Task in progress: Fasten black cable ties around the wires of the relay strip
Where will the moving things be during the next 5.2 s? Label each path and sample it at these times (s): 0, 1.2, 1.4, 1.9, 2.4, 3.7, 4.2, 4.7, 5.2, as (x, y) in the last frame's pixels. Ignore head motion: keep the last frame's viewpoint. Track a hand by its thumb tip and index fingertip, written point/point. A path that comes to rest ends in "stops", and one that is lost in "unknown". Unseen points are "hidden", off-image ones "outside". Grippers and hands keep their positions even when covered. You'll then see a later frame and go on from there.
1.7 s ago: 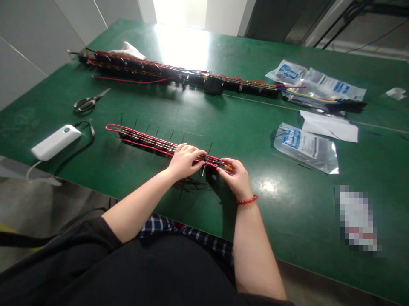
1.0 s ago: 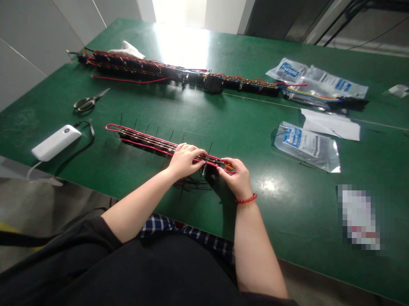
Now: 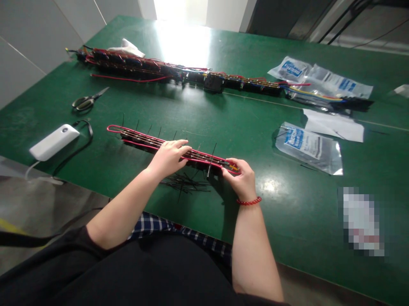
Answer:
short relay strip with red wires: (173, 152) (171, 154) (169, 152) stops
right hand: (222, 168)/(225, 162) (221, 167)/(228, 163) (221, 167)/(228, 163) (221, 165)/(228, 162) (220, 165)/(226, 163) (221, 164)/(226, 162) (215, 166)/(220, 156) (201, 164)/(211, 151) (201, 163)/(207, 156)

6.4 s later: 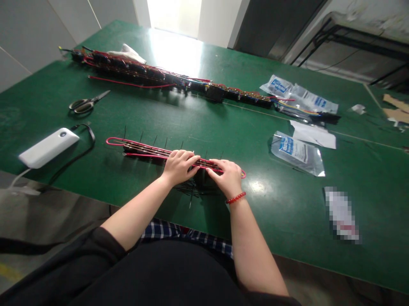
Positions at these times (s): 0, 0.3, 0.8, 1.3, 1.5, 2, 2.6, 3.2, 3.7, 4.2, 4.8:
left hand: (199, 166)/(199, 157) (199, 166)/(199, 158) (191, 163)/(193, 154) (190, 163)/(192, 156) (190, 163)/(192, 157) (194, 163)/(196, 158) (180, 161)/(183, 154) (175, 162)/(181, 153) (163, 159)/(168, 153) (162, 158)/(167, 154) (149, 157)/(157, 148)

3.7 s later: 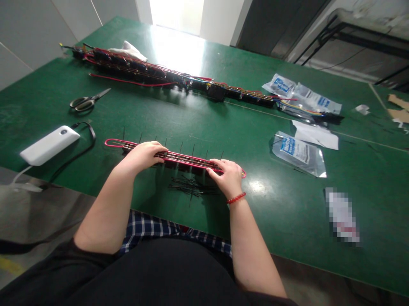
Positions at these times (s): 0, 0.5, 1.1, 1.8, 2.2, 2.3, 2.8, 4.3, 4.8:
left hand: (164, 158)/(169, 152) (163, 157)/(168, 153) (150, 156)/(158, 147) (144, 155)/(157, 153) (150, 157)/(157, 154) (152, 155)/(156, 148) (156, 154)/(160, 145) (130, 151)/(132, 148) (129, 152)/(136, 149)

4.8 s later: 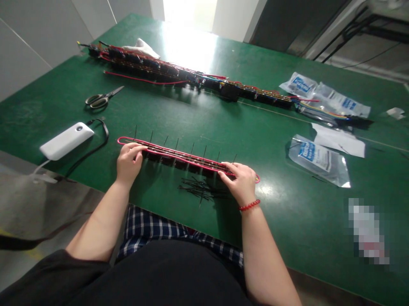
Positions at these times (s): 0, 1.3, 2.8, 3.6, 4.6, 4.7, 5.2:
left hand: (140, 151)/(147, 148) (154, 155)/(152, 153) (156, 155)/(162, 155) (175, 157)/(179, 153) (184, 158)/(181, 154) (184, 159)/(181, 153) (183, 158)/(188, 153)

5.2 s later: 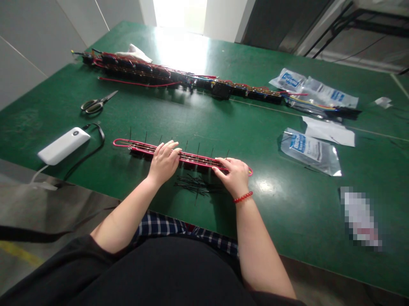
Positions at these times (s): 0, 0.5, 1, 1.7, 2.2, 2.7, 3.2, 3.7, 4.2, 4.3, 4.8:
left hand: (178, 156)/(182, 151) (193, 162)/(192, 152) (193, 161)/(191, 154) (193, 162)/(196, 153) stops
right hand: (215, 166)/(216, 160) (215, 166)/(216, 160) (215, 166)/(216, 160) (214, 166)/(216, 160) (217, 168)/(217, 160) (217, 168)/(219, 161) (216, 168)/(218, 161) (213, 165)/(215, 159) (213, 166)/(215, 158) (213, 166)/(215, 158) (217, 175)/(213, 170)

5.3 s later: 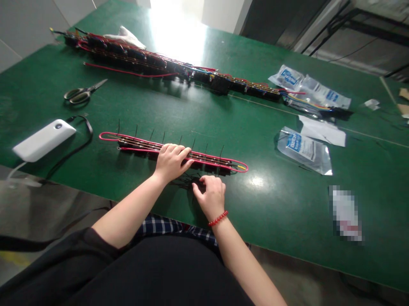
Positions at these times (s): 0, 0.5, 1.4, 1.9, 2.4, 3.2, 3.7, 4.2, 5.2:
black cable tie: hidden hidden hidden (198, 174) (198, 174) (214, 184) (222, 180) (226, 178) (229, 178)
right hand: (196, 183)/(200, 182) (197, 179)/(199, 183) (199, 182)/(200, 182) (200, 174)/(200, 172) (200, 173)/(198, 173) (217, 186)/(218, 187) (228, 179)/(226, 182) (233, 176)/(232, 179) (234, 180)/(234, 176)

